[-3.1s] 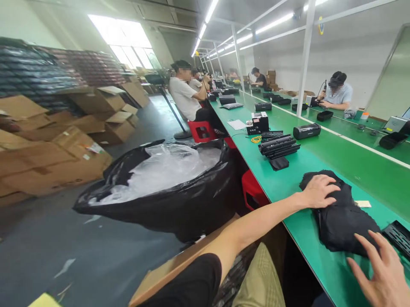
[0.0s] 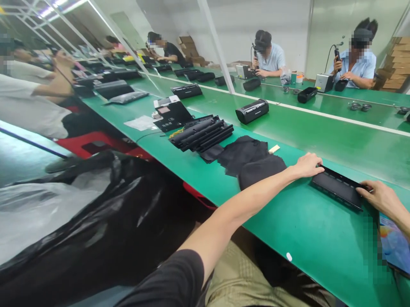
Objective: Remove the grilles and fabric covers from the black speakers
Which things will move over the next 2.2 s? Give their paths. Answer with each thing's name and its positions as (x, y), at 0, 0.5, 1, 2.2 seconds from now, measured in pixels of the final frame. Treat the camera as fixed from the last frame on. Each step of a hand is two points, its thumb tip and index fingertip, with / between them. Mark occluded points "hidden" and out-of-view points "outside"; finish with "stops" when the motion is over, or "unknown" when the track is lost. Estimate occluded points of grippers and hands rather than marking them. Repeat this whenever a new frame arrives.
single black fabric cover: (336, 188) (334, 194) (313, 233) (310, 239)
black slotted speaker grille: (338, 184) (336, 192) (313, 231) (309, 236)
left hand: (323, 171)/(321, 168) (318, 178)/(310, 174) (292, 209)/(288, 201) (282, 221)/(282, 209)
right hand: (355, 185)/(361, 187) (360, 193)/(359, 195) unknown

